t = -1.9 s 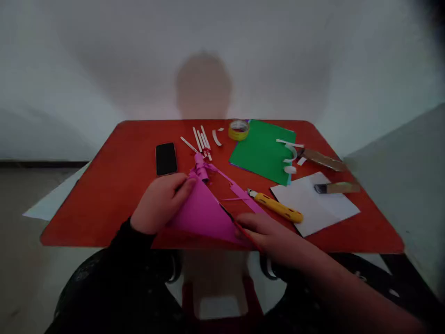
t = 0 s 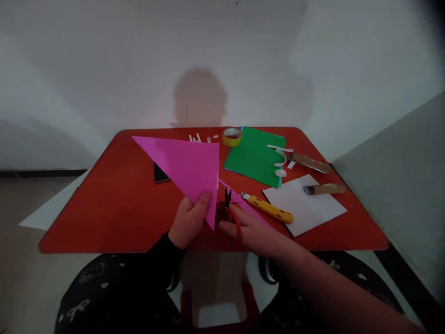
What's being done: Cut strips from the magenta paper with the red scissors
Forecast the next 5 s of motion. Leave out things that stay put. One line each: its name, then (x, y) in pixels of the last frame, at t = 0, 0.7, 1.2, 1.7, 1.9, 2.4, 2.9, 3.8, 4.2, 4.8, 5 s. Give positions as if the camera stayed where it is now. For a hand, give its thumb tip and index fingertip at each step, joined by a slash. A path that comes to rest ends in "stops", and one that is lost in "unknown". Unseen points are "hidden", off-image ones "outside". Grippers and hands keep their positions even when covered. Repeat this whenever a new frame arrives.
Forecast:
magenta paper sheet: (191, 170) (182, 169) (189, 171) (191, 174) (193, 176) (200, 178) (200, 179) (196, 180) (193, 181) (197, 181) (200, 179)
red-handled scissors: (229, 210) (225, 211) (222, 211) (224, 216) (226, 216) (226, 216) (227, 212) (228, 209) (227, 208) (232, 203) (238, 197)
left hand: (211, 191)/(210, 202) (206, 191)/(205, 207) (212, 193)/(207, 209) (213, 193)/(218, 198) (215, 194)/(220, 195) (215, 195)/(219, 199) (217, 198)/(221, 200) (219, 197)/(221, 201) (216, 197)/(219, 199) stops
right hand: (220, 224)/(213, 216) (216, 225)/(218, 223) (213, 228)/(211, 227) (215, 221)/(222, 229) (216, 221)/(222, 229) (216, 216)/(223, 229) (216, 215)/(223, 225) (217, 211)/(225, 225) (218, 208)/(225, 224) (226, 199)/(229, 221) (230, 196)/(232, 211)

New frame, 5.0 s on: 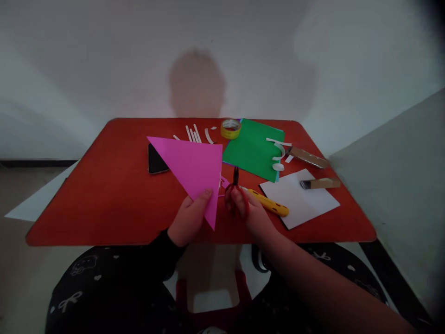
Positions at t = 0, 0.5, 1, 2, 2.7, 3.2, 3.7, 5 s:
magenta paper sheet: (196, 171) (205, 171) (204, 171) (206, 179) (205, 173) (216, 181) (214, 172) (204, 173)
red-handled scissors: (236, 190) (247, 183) (260, 174) (270, 162) (238, 188) (259, 172) (252, 180) (255, 177)
left hand: (211, 188)/(214, 189) (219, 196)/(225, 190) (217, 195)/(219, 194) (209, 195)/(208, 215) (217, 195)/(220, 193) (224, 205)/(227, 205) (223, 199)/(192, 161) (170, 168)/(190, 164)
right hand: (227, 189)/(229, 203) (227, 193)/(235, 188) (241, 178)/(248, 178) (254, 166)/(259, 166) (222, 198)/(227, 198) (243, 175)/(251, 182) (235, 180)/(240, 186) (239, 179)/(243, 184)

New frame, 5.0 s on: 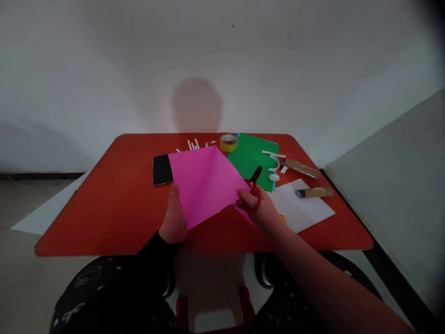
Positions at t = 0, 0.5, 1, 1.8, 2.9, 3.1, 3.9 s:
magenta paper sheet: (206, 184) (203, 179) (203, 179) (210, 180) (218, 206) (214, 206) (208, 189)
red-handled scissors: (252, 187) (250, 187) (249, 187) (246, 191) (265, 182) (262, 179) (245, 185)
left hand: (175, 180)/(193, 176) (195, 187)/(187, 171) unknown
right hand: (237, 189)/(241, 194) (237, 190)/(242, 196) (236, 190)/(243, 196) (232, 197)/(238, 202) (247, 185)/(245, 184) (244, 186)/(250, 184) (238, 197)/(236, 189)

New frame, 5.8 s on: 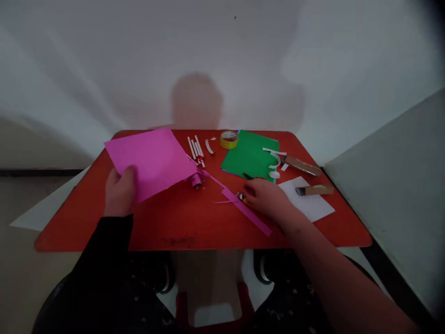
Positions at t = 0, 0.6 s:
magenta paper sheet: (180, 182) (213, 221)

